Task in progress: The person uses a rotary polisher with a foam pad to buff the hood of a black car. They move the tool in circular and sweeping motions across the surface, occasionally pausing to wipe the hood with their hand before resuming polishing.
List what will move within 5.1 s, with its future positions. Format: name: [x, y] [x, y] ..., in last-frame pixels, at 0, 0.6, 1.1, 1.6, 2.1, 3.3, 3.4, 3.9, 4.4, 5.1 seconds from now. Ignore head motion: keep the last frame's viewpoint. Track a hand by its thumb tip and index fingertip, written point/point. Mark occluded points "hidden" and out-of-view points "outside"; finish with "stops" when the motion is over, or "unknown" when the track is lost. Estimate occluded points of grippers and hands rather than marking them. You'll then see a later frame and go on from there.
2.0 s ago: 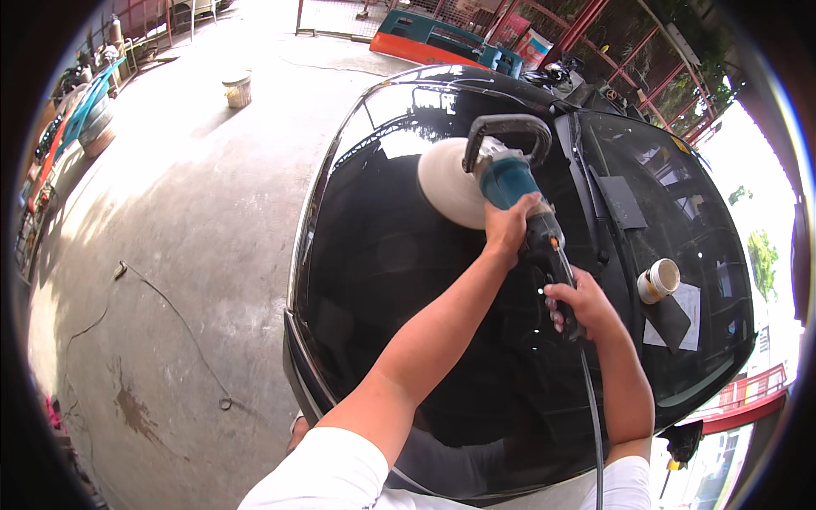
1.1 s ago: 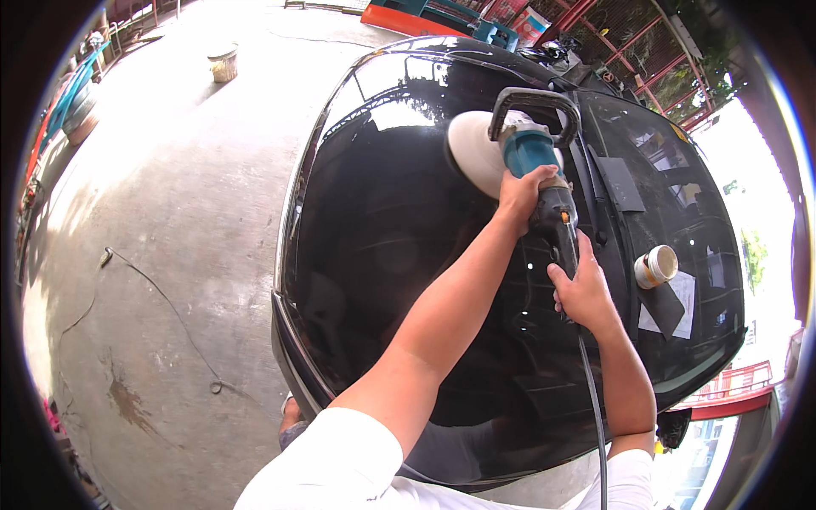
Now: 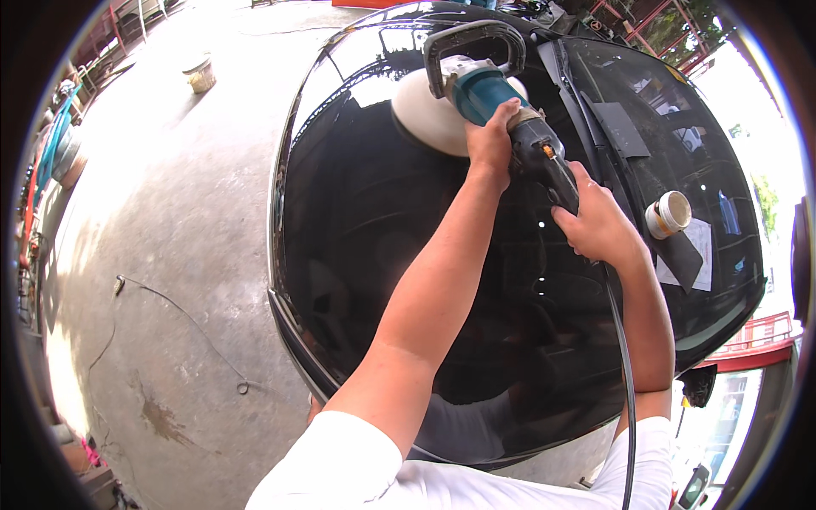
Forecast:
teal rotary polisher with white pad: [485, 98] [475, 98] [489, 101] [508, 102] [440, 99] [450, 127] [421, 152] [421, 131] [539, 89] [409, 61]
left hand: [509, 100]/[510, 105] [500, 103]/[497, 105] [518, 108]/[506, 108] [523, 107]/[526, 112] [440, 102]/[464, 107] [437, 137]/[464, 140] [402, 166]/[428, 159] [396, 143]/[429, 142] [531, 88]/[545, 108] [397, 62]/[427, 76]
right hand: [560, 210]/[571, 172] [554, 213]/[562, 176] [560, 218]/[569, 184] [560, 215]/[574, 183] [501, 214]/[509, 181] [515, 253]/[518, 220] [501, 274]/[498, 241] [494, 256]/[486, 224] [538, 185]/[548, 169] [452, 153]/[453, 127]

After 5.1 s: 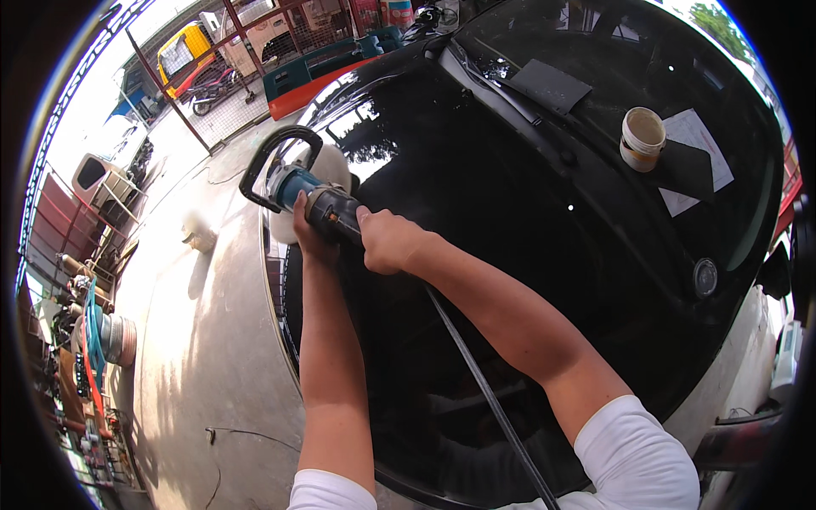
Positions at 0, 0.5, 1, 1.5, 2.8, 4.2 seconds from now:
teal rotary polisher with white pad: [301, 191] [335, 164] [410, 136] [373, 310] outside [149, 454]
left hand: [299, 194]/[331, 186] [339, 167]/[365, 162] [419, 135]/[436, 139] [321, 261]/[304, 248] unknown
right hand: [378, 249]/[372, 221] [419, 230]/[417, 202] [482, 219]/[486, 193] [464, 440]/[468, 407] outside [329, 277]/[362, 256]

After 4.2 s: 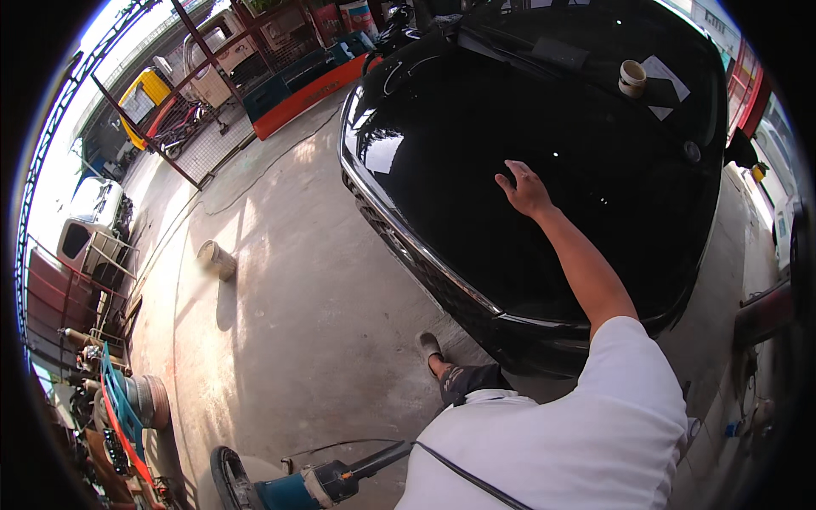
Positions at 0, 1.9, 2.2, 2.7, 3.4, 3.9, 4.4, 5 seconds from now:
teal rotary polisher with white pad: [283, 492] [279, 164] [349, 146] [442, 219] [419, 106] [431, 109] [437, 113] [429, 108]
left hand: [237, 507]/outside [254, 142]/[251, 144] [339, 121]/[342, 118] [484, 185]/[490, 184] [425, 81]/[429, 82] [439, 84]/[443, 84] [451, 87]/[455, 86] [440, 82]/[445, 80]
right hand: [495, 177]/[505, 164] [357, 132]/[370, 125] [338, 180]/[366, 179] [387, 254]/[401, 266] [400, 127]/[424, 141] [412, 131]/[427, 144] [413, 135]/[431, 149] [410, 130]/[423, 143]

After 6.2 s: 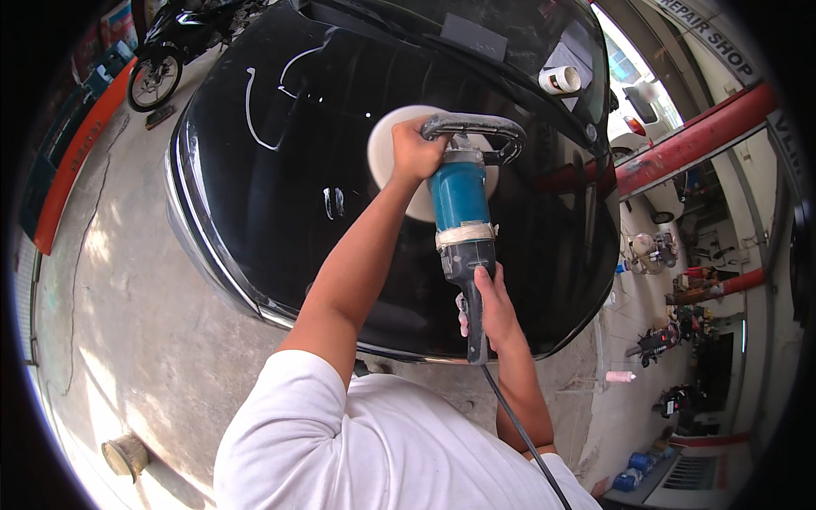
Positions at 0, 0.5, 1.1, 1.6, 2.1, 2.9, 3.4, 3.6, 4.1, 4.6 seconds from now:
teal rotary polisher with white pad: [459, 195] [469, 195] [452, 189] [468, 212] [476, 203] [409, 151] [548, 221] [567, 283] [494, 207] [358, 183]
left hand: [447, 133]/[449, 126] [465, 138]/[467, 131] [430, 114]/[428, 105] [456, 150]/[456, 148] [477, 150]/[479, 145] [388, 99]/[395, 100] [556, 184]/[554, 184] [578, 245]/[578, 245] [498, 156]/[501, 158] [323, 130]/[333, 125]
right hand: [479, 264]/[474, 265] [480, 264]/[476, 271] [485, 275]/[476, 274] [492, 280]/[485, 274] [480, 268]/[476, 273] [431, 216]/[442, 223] [548, 276]/[538, 282] [556, 329]/[546, 331] [489, 268]/[485, 272] [377, 310]/[398, 272]

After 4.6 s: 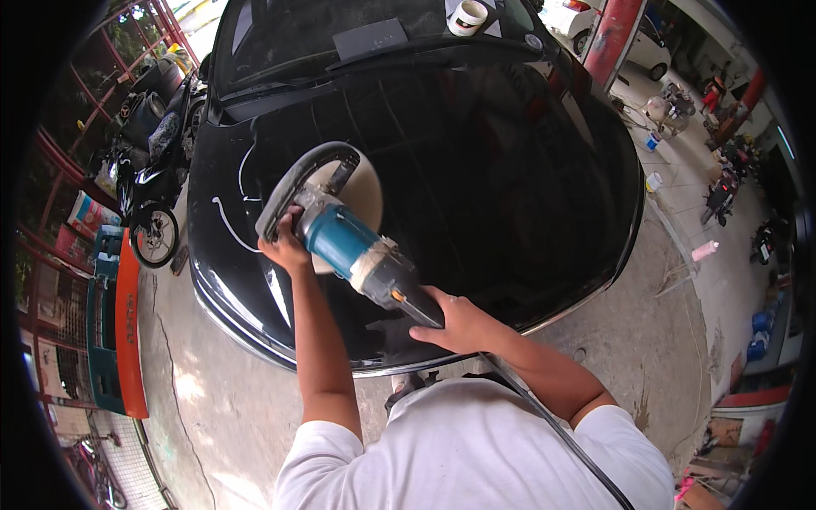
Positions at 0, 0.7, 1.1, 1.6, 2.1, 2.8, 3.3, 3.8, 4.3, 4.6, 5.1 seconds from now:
teal rotary polisher with white pad: [340, 238] [569, 222] [494, 237] [342, 295] [521, 251] [435, 249] [398, 268] [407, 306] [330, 415] [288, 400] [183, 206]
left hand: [288, 214]/[293, 204] [553, 171]/[557, 169] [468, 186]/[467, 177] [285, 278]/[287, 278] [487, 204]/[477, 190] [387, 217]/[381, 206] [344, 240]/[333, 234] [373, 337]/[386, 313] [323, 431]/[339, 403] [277, 411]/[306, 402] [178, 207]/[201, 213]
right hand: [417, 334]/[423, 288] [567, 332]/[570, 325] [515, 353]/[519, 339] [443, 367]/[434, 333] [547, 353]/[549, 326] [502, 347]/[500, 316] [473, 354]/[476, 328] [386, 418]/[397, 410] [299, 471]/[307, 469] [258, 451]/[267, 451] [180, 295]/[188, 301]

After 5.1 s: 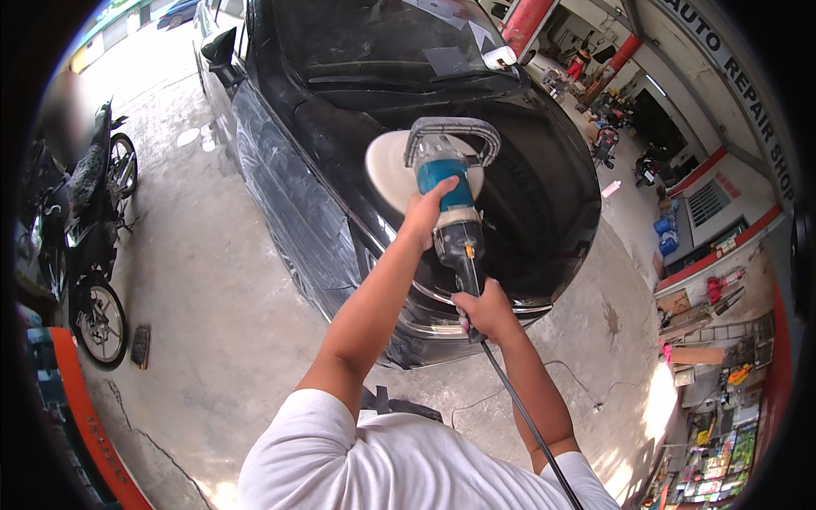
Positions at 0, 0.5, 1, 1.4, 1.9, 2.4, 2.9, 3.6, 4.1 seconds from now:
teal rotary polisher with white pad: [445, 186] [519, 291] [546, 271] [433, 141] [474, 205] [513, 302] [367, 140] [458, 248] [424, 203]
left hand: [457, 184]/[458, 195] [531, 291]/[522, 289] [556, 272]/[549, 274] [449, 141]/[449, 148] [487, 204]/[487, 208] [531, 308]/[524, 316] [375, 133]/[388, 149] [474, 252]/[478, 277] [435, 203]/[444, 226]
right hand: [455, 300]/[465, 301] [489, 391]/[498, 391] [528, 368]/[534, 366] [445, 241]/[449, 229] [453, 316]/[460, 306] [443, 395]/[456, 391] [315, 241]/[327, 248] [370, 334]/[378, 349] [345, 302]/[357, 308]

